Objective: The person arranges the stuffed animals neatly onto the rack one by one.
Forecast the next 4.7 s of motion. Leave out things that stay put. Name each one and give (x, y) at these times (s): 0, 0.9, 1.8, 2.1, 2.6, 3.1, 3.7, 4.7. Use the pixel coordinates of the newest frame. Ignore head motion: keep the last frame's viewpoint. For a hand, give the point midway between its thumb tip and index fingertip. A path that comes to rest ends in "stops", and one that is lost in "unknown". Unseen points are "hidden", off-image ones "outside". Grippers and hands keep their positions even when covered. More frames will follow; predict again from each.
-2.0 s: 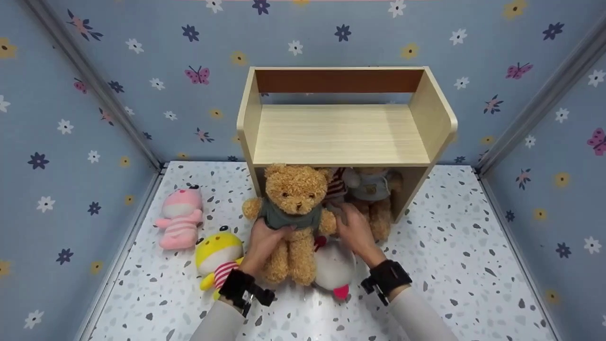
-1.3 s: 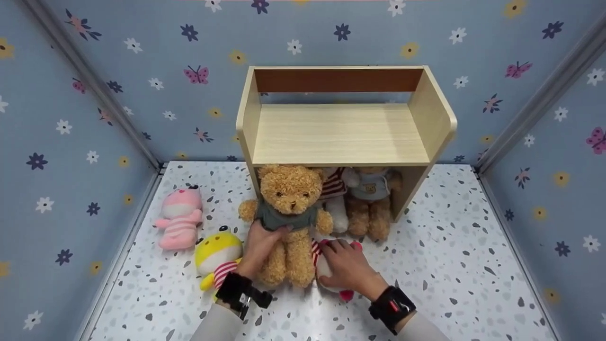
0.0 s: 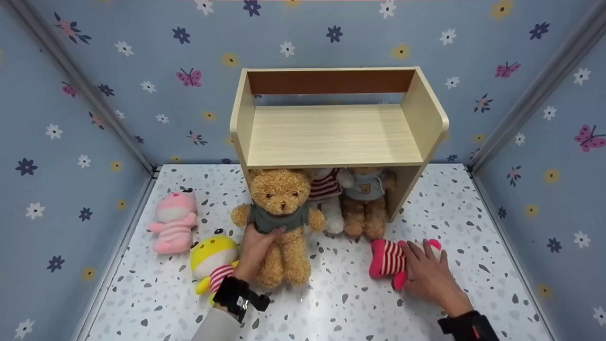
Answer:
brown teddy bear in green shirt: (279, 223) (280, 222) (284, 217) (284, 209) (290, 190) (288, 188) stops
left hand: (271, 219) (272, 218) (274, 212) (280, 204) (280, 184) (273, 178) (296, 203) (297, 214)
right hand: (394, 253) (324, 200) (326, 200) (328, 199) (327, 199) (328, 201) (329, 200) (339, 215)

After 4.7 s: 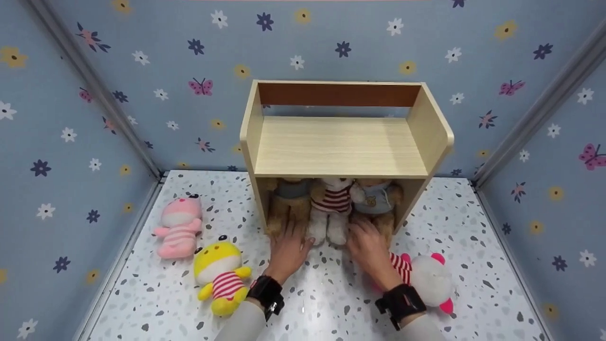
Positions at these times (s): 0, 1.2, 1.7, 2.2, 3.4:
yellow frog plush: (222, 273) (222, 273) (219, 274) (218, 274) (271, 265)
left hand: (301, 223) (248, 229) (224, 241) (223, 244) (261, 232)
right hand: (343, 225) (379, 234) (379, 237) (378, 239) (366, 243)

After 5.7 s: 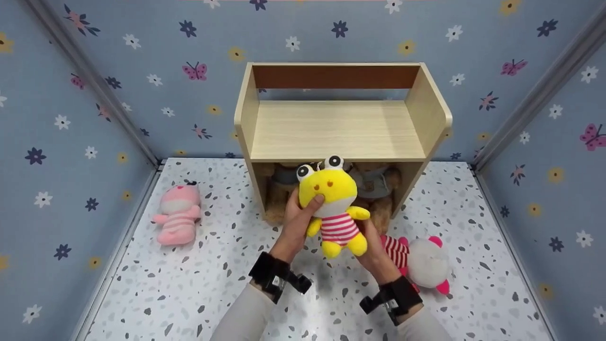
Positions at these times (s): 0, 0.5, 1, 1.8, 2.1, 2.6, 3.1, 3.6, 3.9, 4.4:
yellow frog plush: (332, 208) (335, 210) (339, 209) (373, 155) (383, 110) (388, 91) (387, 87) (397, 86) stops
left hand: (312, 184) (319, 184) (324, 185) (308, 200) (303, 209) (301, 221) (304, 227) (302, 228) (298, 229) (275, 227)
right hand: (346, 206) (343, 200) (341, 203) (373, 148) (384, 102) (388, 84) (381, 87) (371, 112) (369, 112) (381, 141)

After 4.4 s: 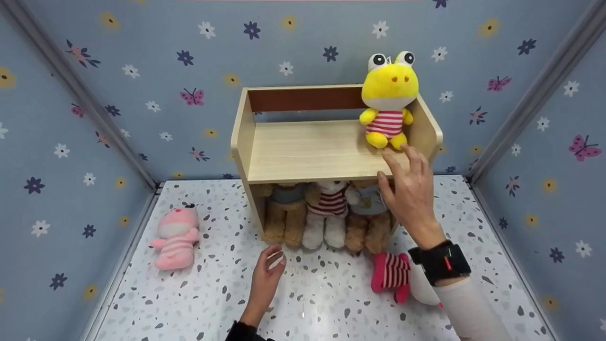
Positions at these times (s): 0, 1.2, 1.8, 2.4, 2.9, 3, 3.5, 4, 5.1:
pink frog plush: (177, 238) (177, 238) (176, 238) (174, 238) (195, 232) (201, 233) (237, 240) (279, 243) (318, 238)
left hand: (274, 247) (172, 230) (168, 249) (177, 248) (200, 238) (206, 239) (248, 241) (288, 245) (313, 242)
right hand: (375, 159) (417, 227) (416, 229) (415, 229) (408, 229) (407, 229) (386, 232) (362, 233) (329, 234)

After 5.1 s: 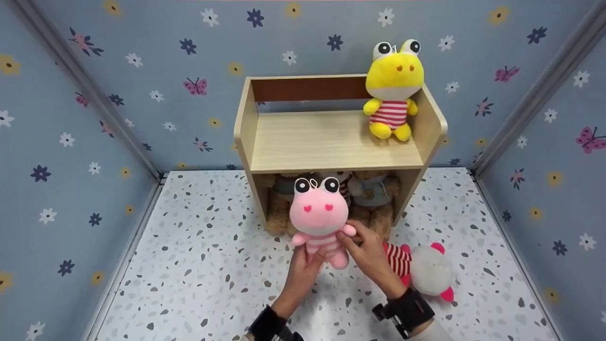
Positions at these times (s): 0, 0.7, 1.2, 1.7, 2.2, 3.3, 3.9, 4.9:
pink frog plush: (320, 227) (330, 211) (326, 142) (327, 110) (330, 101) (336, 95) stops
left hand: (315, 232) (314, 205) (311, 144) (315, 109) (314, 103) (307, 102) (304, 140) (294, 220)
right hand: (332, 224) (356, 213) (392, 234) (401, 245) (399, 249) (399, 250) (400, 249) (412, 242)

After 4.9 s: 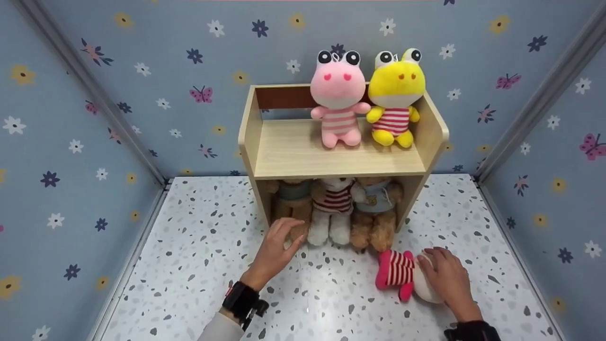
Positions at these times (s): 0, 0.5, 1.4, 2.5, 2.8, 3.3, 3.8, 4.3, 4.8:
white and pink panda plush with glasses: (416, 273) (416, 273) (418, 274) (374, 261) (368, 257) (353, 247) (348, 238) (353, 243) (355, 242)
left hand: (297, 225) (287, 241) (283, 244) (340, 253) (340, 255) (325, 251) (325, 250) (333, 259) (332, 259)
right hand: (415, 248) (421, 251) (423, 250) (380, 234) (375, 235) (376, 234) (379, 236) (377, 232) (371, 226)

